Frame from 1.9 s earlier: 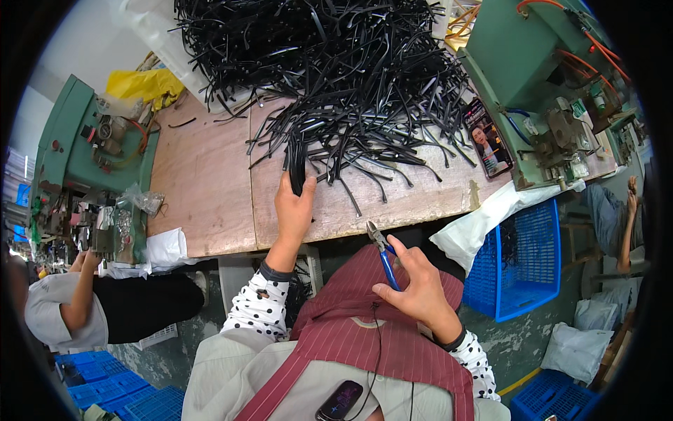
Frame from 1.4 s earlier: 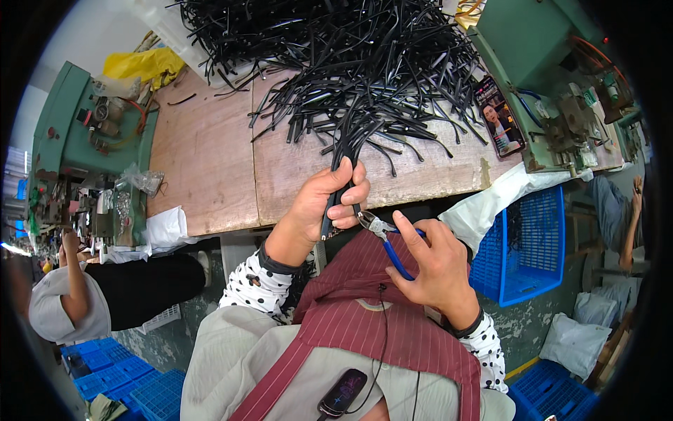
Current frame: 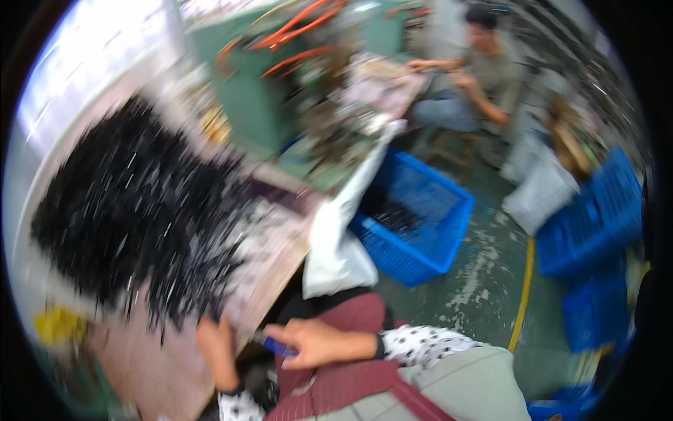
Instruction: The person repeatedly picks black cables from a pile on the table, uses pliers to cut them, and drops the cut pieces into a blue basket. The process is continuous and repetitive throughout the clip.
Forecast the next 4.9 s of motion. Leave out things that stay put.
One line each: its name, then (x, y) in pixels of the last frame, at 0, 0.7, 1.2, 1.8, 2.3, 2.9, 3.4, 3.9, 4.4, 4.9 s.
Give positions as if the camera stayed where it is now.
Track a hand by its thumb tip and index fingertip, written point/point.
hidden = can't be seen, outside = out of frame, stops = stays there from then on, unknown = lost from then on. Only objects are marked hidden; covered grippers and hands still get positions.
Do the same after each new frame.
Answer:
blue-handled cutting pliers: (273, 344) (273, 332) (269, 337) (257, 351) (259, 354) (265, 346) (270, 345) (269, 342) (257, 353) (257, 353)
bundle of black plastic strips: (213, 316) (195, 322) (180, 327) (199, 338) (190, 362) (187, 340) (181, 307) (191, 320) (200, 332) (192, 342)
left hand: (223, 318)/(212, 324) (183, 314)/(192, 315) (188, 321)/(191, 321) (191, 327)/(207, 335) (197, 357)/(209, 350) (192, 329)/(190, 321) (187, 303)/(181, 306) (206, 325)/(206, 309) (201, 324)/(208, 318) (191, 335)/(201, 331)
right hand: (284, 364)/(263, 329) (289, 352)/(274, 319) (290, 362)/(261, 325) (286, 358)/(244, 334) (287, 372)/(251, 341) (289, 369)/(260, 336) (294, 369)/(266, 333) (291, 367)/(264, 331) (285, 365)/(246, 336) (286, 367)/(247, 337)

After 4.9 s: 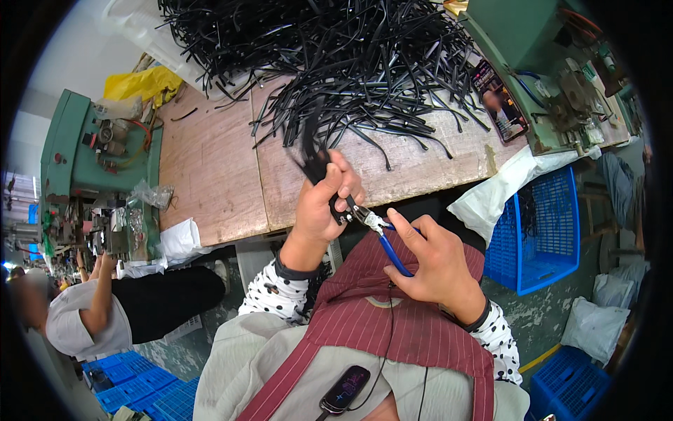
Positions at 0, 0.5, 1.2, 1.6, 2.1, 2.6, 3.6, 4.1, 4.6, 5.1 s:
blue-handled cutting pliers: (382, 234) (383, 231) (372, 231) (384, 225) (408, 225) (396, 236) (394, 234) (395, 233) (405, 239) (403, 230)
bundle of black plastic strips: (321, 172) (307, 203) (341, 128) (292, 78) (343, 161) (350, 168) (317, 182) (318, 182) (379, 128) (356, 117)
left hand: (328, 163)/(342, 166) (335, 192)/(333, 190) (339, 137)/(355, 134) (318, 79)/(318, 74) (332, 139)/(353, 158) (341, 146)/(361, 174) (308, 175)/(334, 181) (323, 182)/(344, 188) (388, 146)/(375, 142) (376, 111)/(368, 112)
right hand: (393, 268)/(392, 210) (384, 273)/(387, 215) (374, 267)/(382, 216) (379, 260)/(393, 209) (407, 261)/(418, 206) (408, 264)/(405, 210) (394, 276)/(397, 220) (393, 273)/(399, 219) (396, 273)/(408, 227) (396, 267)/(402, 222)

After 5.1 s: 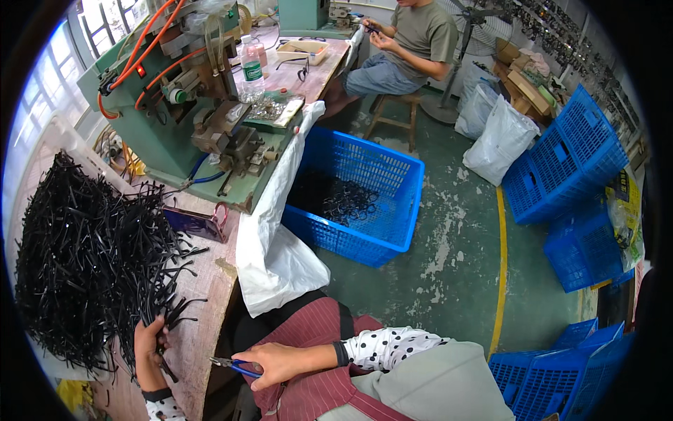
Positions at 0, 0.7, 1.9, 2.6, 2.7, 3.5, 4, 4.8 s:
blue-handled cutting pliers: (238, 365) (242, 364) (224, 361) (219, 376) (218, 375) (226, 373) (233, 382) (218, 377)
bundle of black plastic strips: (156, 332) (135, 331) (169, 368) (156, 380) (158, 384) (181, 403) hidden hidden
left hand: (159, 316)/(158, 320) (143, 327)/(143, 328) (157, 356)/(167, 357) (155, 379)/(171, 379) (155, 383)/(170, 379) (189, 401)/(197, 397) (193, 395)/(187, 395) (149, 365)/(161, 368)
right hand: (258, 388)/(234, 360) (260, 385)/(240, 361) (246, 379)/(215, 347) (251, 383)/(204, 365) (251, 383)/(205, 364) (251, 393)/(218, 364) (258, 401)/(227, 372) (249, 390)/(204, 366)

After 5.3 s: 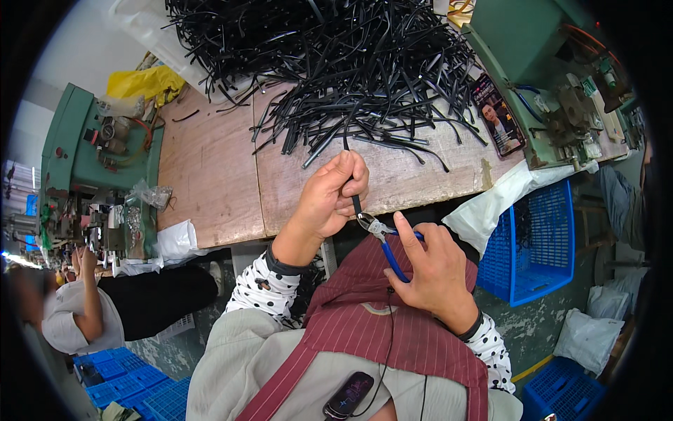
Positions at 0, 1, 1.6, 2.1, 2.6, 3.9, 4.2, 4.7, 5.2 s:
blue-handled cutting pliers: (385, 240) (386, 235) (411, 239) (401, 237) (402, 232) (390, 232) (394, 232) (412, 239) (403, 240)
small bundle of black plastic strips: (351, 179) (321, 180) (400, 138) (331, 129) (343, 158) (326, 182) (330, 182) (406, 147) (379, 132)
left hand: (343, 148)/(354, 175) (312, 173)/(334, 181) (397, 146)/(410, 141) (341, 132)/(342, 119) (348, 145)/(361, 161) (323, 162)/(344, 177) (326, 162)/(347, 175) (394, 155)/(407, 147) (371, 130)/(379, 122)
right hand: (395, 268)/(396, 217) (383, 275)/(391, 221) (397, 280)/(415, 225) (387, 279)/(405, 225) (397, 266)/(413, 216) (389, 270)/(399, 218) (390, 270)/(403, 217) (399, 270)/(417, 226) (391, 275)/(412, 228)

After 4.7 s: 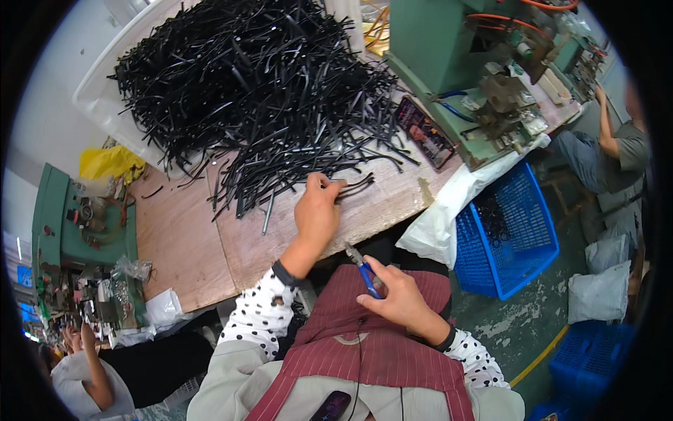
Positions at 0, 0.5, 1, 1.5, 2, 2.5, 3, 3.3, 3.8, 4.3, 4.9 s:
blue-handled cutting pliers: (365, 269) (358, 272) (350, 270) (344, 277) (341, 269) (352, 268) (355, 272) (358, 253) (325, 226) (327, 229) (320, 226)
small bundle of black plastic strips: (342, 188) (314, 182) (286, 217) (294, 225) (274, 258) (283, 235) hidden hidden hidden hidden hidden
left hand: (333, 199)/(342, 188) (307, 182)/(312, 172) (288, 203)/(301, 214) (295, 209)/(311, 227) (286, 252)/(300, 250) (282, 219)/(301, 226) (280, 157)/(273, 141) (301, 173)/(301, 160) (290, 95)/(285, 94) (295, 89)/(270, 72) (282, 148)/(280, 129)
right hand: (360, 300)/(367, 256) (354, 306)/(363, 259) (358, 301)/(354, 251) (360, 295)/(346, 254) (347, 307)/(344, 256) (350, 300)/(352, 253) (351, 307)/(357, 260) (353, 285)/(361, 239) (335, 243)/(328, 209) stops

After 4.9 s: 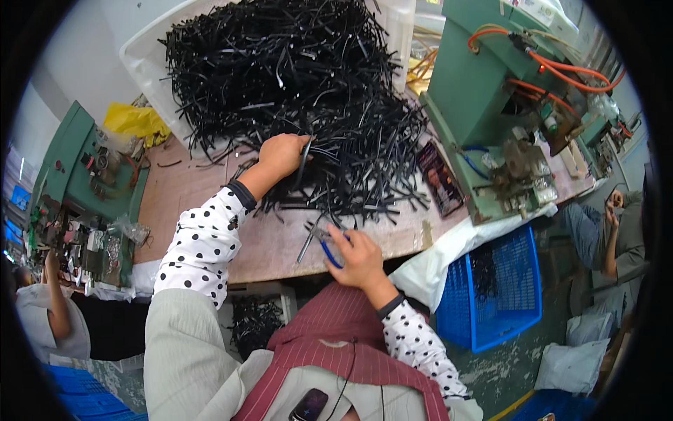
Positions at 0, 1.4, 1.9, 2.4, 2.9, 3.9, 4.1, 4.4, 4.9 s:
blue-handled cutting pliers: (324, 241) (349, 262) (336, 279) (327, 279) (308, 288) (302, 283) (306, 283) (322, 277) (335, 276)
small bundle of black plastic strips: hidden (323, 174) (288, 253) (274, 223) (267, 238) (243, 270) (240, 249) (255, 228) (292, 221)
left hand: (308, 159)/(311, 140) (319, 176)/(323, 165) (281, 248)/(289, 234) (281, 223)/(279, 215) (266, 217)/(278, 235) (255, 260)/(265, 258) (245, 236)/(264, 247) (266, 218)/(275, 214) (290, 217)/(293, 208)
right hand: (330, 257)/(331, 227) (339, 295)/(347, 251) (326, 311)/(335, 265) (323, 312)/(332, 265) (320, 312)/(314, 268) (307, 316)/(309, 270) (309, 314)/(310, 270) (314, 308)/(326, 266) (326, 309)/(340, 264)

